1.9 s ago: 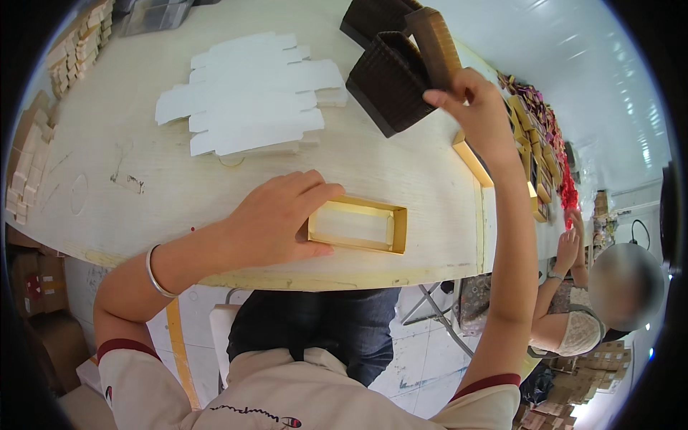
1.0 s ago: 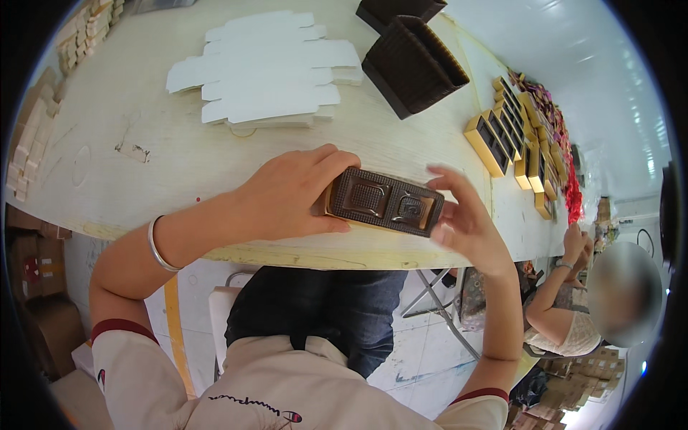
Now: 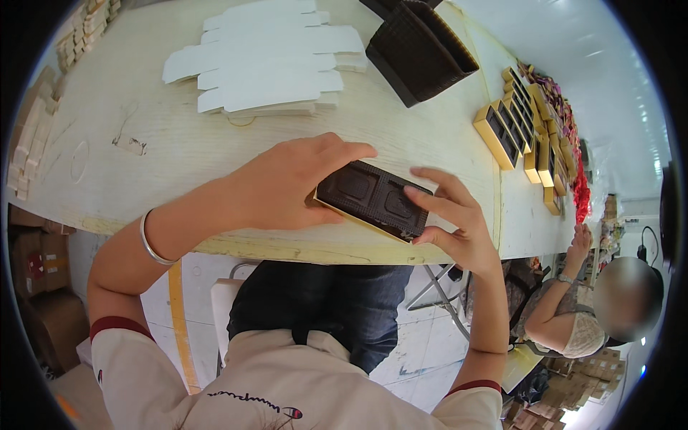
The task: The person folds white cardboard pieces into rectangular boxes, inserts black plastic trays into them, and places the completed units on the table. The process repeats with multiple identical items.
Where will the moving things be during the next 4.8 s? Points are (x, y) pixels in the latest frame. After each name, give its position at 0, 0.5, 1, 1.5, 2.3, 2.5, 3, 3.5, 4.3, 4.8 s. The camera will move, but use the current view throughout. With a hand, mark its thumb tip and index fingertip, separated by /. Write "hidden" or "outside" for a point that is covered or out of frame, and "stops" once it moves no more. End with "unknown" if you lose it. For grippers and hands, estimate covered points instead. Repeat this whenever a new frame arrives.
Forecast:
gold and white cardboard box: (370, 204) (353, 203) (359, 190) (357, 193) (567, 147) (564, 130) stops
black plastic tray: (373, 199) (357, 199) (359, 186) (354, 186) (578, 155) hidden hidden hidden hidden hidden
gold and white cardboard box: (265, 57) (265, 57) (265, 57) (265, 57) (265, 57) (269, 42) (351, 196) (345, 197) (364, 220) (348, 223)
left hand: (332, 218)/(366, 158) (327, 235)/(366, 165) (327, 220)/(357, 152) (308, 212)/(339, 137) (236, 114)/(241, 63) (247, 102)/(250, 77) (323, 273)/(334, 263) (316, 270)/(324, 251) (330, 258)/(344, 236) (341, 188)/(373, 170)
right hand: (411, 239)/(407, 193) (397, 242)/(382, 211) (378, 250)/(377, 214) (384, 237)/(407, 182) (513, 199)/(548, 162) (452, 205)/(466, 180) (380, 270)/(384, 254) (362, 268)/(370, 243) (344, 271)/(346, 226) (376, 267)/(377, 246)

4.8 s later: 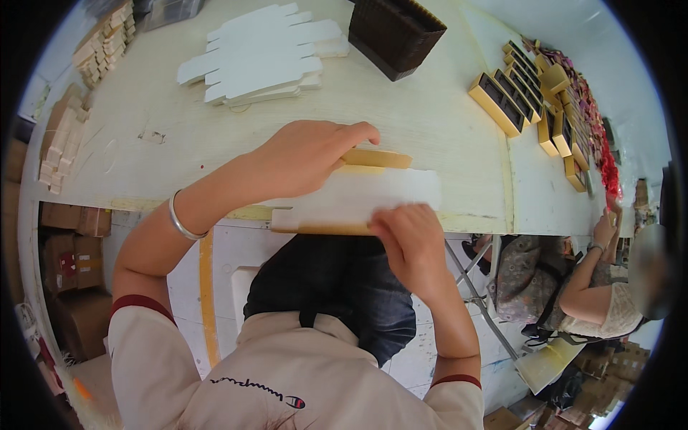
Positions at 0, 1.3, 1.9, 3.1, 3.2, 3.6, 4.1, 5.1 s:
gold and white cardboard box: (344, 193) (370, 189) (377, 179) (383, 165) (383, 165) (384, 169) (378, 175) (350, 177)
left hand: (335, 160)/(363, 140) (333, 255)/(357, 199) (354, 238)/(357, 224) (365, 217)/(371, 199) (365, 222)/(367, 215) (356, 222)/(352, 217) (310, 194)/(316, 188) (311, 239)/(326, 214)
right hand: (377, 238)/(374, 215) (361, 251)/(370, 231) (374, 234)/(384, 228) (377, 230)/(384, 210) (385, 226)/(388, 208) (372, 231)/(376, 220) (391, 214)/(395, 200) (361, 227)/(368, 222)

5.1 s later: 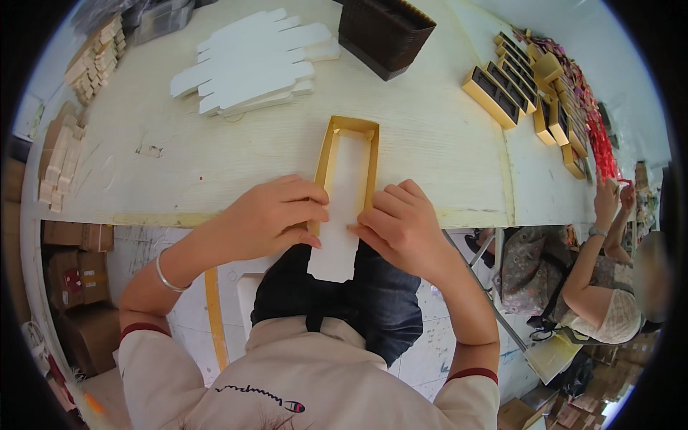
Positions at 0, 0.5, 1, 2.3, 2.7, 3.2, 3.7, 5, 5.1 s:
gold and white cardboard box: (346, 181) (350, 177) (348, 173) (352, 169) (370, 152) (381, 177) (374, 160) (357, 181) (354, 181)
black plastic tray: hidden hidden (386, 15) (384, 8) outside (393, 169) (378, 151) (360, 173) (359, 174)
left hand: (312, 243)/(325, 218) (338, 228)/(329, 221) (340, 222)/(341, 195) (357, 132)/(366, 115) (339, 138)/(327, 118) (373, 208)/(374, 143) (356, 198)/(349, 135) (335, 199)/(368, 139) (332, 204)/(364, 136)
right hand: (361, 229)/(367, 223) (371, 249)/(358, 220) (354, 225)/(362, 217) (403, 47)/(409, 43) outside/(432, 1) (451, 136)/(413, 127) (412, 155)/(398, 112) (399, 194)/(395, 169) (397, 185)/(392, 165)

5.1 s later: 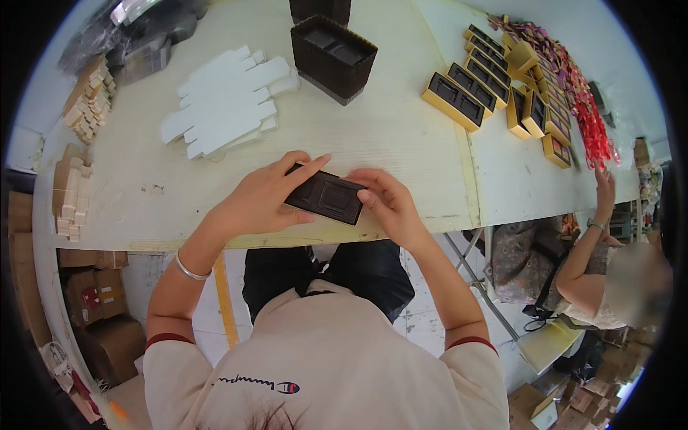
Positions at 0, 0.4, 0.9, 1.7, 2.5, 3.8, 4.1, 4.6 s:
gold and white cardboard box: (324, 199) (326, 197) (453, 127) stops
black plastic tray: (325, 195) (329, 192) (456, 123) stops
gold and white cardboard box: (226, 101) (226, 101) (222, 95) (316, 191) (325, 196) (331, 217) (337, 211) (341, 196)
left hand: (304, 221)/(326, 161) (312, 223)/(330, 158) (250, 143)/(238, 112) (335, 259)/(333, 250) (309, 233)/(316, 221) (327, 195)/(349, 186) (321, 212)/(330, 198) (318, 258)/(324, 223)
right hand: (357, 202)/(351, 185) (337, 224)/(339, 190) (467, 143)/(479, 116) (364, 244)/(365, 238) (351, 236)/(347, 229) (344, 247)/(343, 237) (356, 228)/(347, 225) (361, 246)/(355, 227)

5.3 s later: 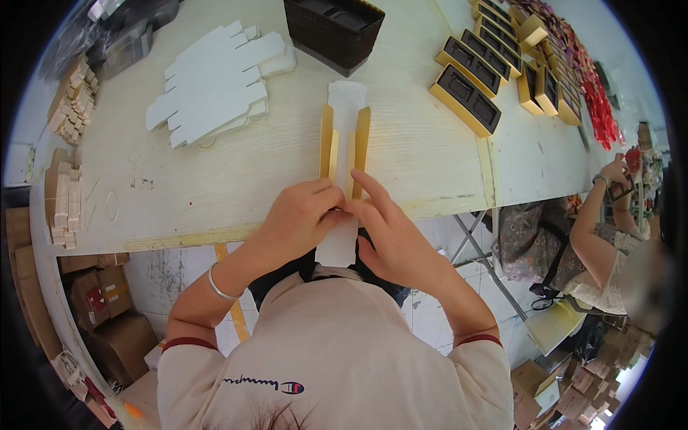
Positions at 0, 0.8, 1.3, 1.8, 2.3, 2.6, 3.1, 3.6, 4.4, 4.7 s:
gold and white cardboard box: (343, 164) (345, 158) (355, 166) (332, 174) (334, 164) (332, 168) (340, 162) (340, 156) (347, 156) (339, 168)
left hand: (340, 214)/(339, 203) (337, 206)/(337, 196) (319, 218)/(324, 209) (319, 226)/(326, 202) (343, 212)/(339, 205) (337, 216)/(335, 213) (333, 193)/(337, 176) (329, 208)/(336, 197) (296, 179)/(330, 117) (311, 190)/(327, 136)
right hand: (363, 235)/(346, 208) (361, 214)/(355, 190) (372, 222)/(356, 199) (381, 215)/(366, 195) (353, 211)/(351, 199) (372, 235)/(352, 219) (345, 206)/(353, 179) (358, 210)/(350, 198) (367, 203)/(352, 153) (368, 202)/(344, 149)

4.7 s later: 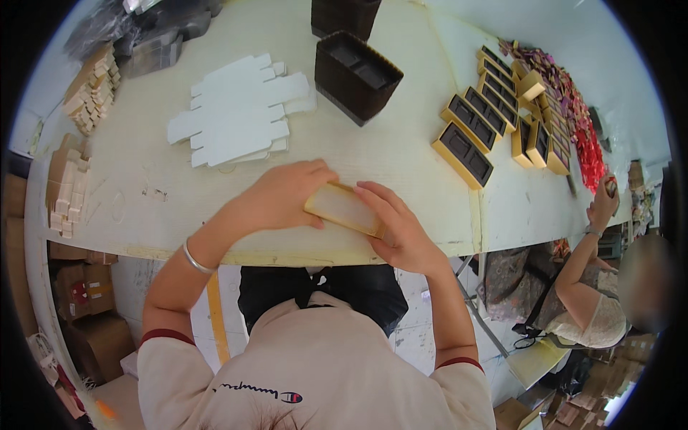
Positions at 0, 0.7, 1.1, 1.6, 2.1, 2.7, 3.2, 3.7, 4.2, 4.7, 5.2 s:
gold and white cardboard box: (346, 209) (354, 198) (359, 207) (365, 219) (359, 222) (344, 218) (333, 211) (323, 207) (343, 225) (495, 68) (495, 68)
black plastic tray: (360, 61) (362, 31) (383, 208) (366, 216) (353, 216) (344, 214) (333, 207) (323, 204) (345, 221) (500, 65) (500, 65)
left hand: (318, 225)/(338, 178) (329, 235)/(325, 168) (334, 238)/(332, 171) (334, 241)/(333, 184) (331, 242)/(337, 190) (318, 235)/(349, 181) (343, 256)/(362, 194) (335, 260)/(350, 185) (308, 265)/(319, 190) unknown
right hand: (368, 241)/(353, 192) (391, 64)/(399, 62) (419, 177)/(414, 190) (398, 240)/(384, 194) (375, 240)/(359, 193) (363, 253)/(353, 230) (353, 256)/(336, 234) (331, 270)/(325, 228) (373, 264)/(381, 225) (447, 159)/(461, 129) (259, 153)/(257, 131)

